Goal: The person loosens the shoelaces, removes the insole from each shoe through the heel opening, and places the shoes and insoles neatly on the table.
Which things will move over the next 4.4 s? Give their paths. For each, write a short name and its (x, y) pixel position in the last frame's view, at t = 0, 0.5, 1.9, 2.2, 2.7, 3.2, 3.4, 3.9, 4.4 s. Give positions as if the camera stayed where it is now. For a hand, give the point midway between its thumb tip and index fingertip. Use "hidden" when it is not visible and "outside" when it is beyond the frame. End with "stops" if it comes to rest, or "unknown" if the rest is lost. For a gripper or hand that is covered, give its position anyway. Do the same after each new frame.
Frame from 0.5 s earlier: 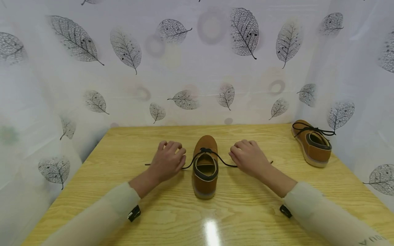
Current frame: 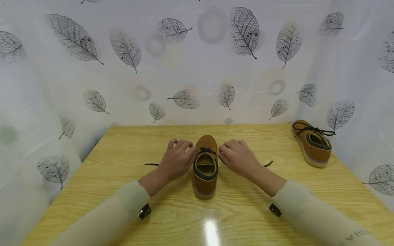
left hand: (195, 153) (203, 150) (199, 150) (196, 150) (188, 152) (187, 154) (185, 154) (180, 157) (176, 157)
right hand: (219, 154) (209, 152) (214, 151) (216, 152) (218, 152) (226, 153) (229, 154) (234, 156) (235, 155)

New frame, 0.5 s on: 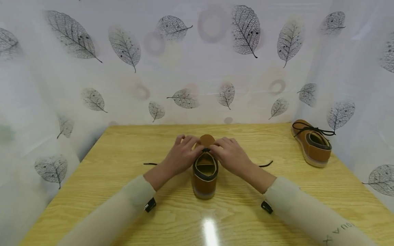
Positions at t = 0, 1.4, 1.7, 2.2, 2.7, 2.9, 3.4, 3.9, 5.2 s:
left hand: (203, 150) (199, 150) (196, 150) (188, 152) (187, 154) (185, 154) (180, 156) (176, 157) (159, 161)
right hand: (210, 151) (214, 151) (216, 151) (218, 152) (227, 153) (229, 154) (234, 156) (236, 155) (262, 157)

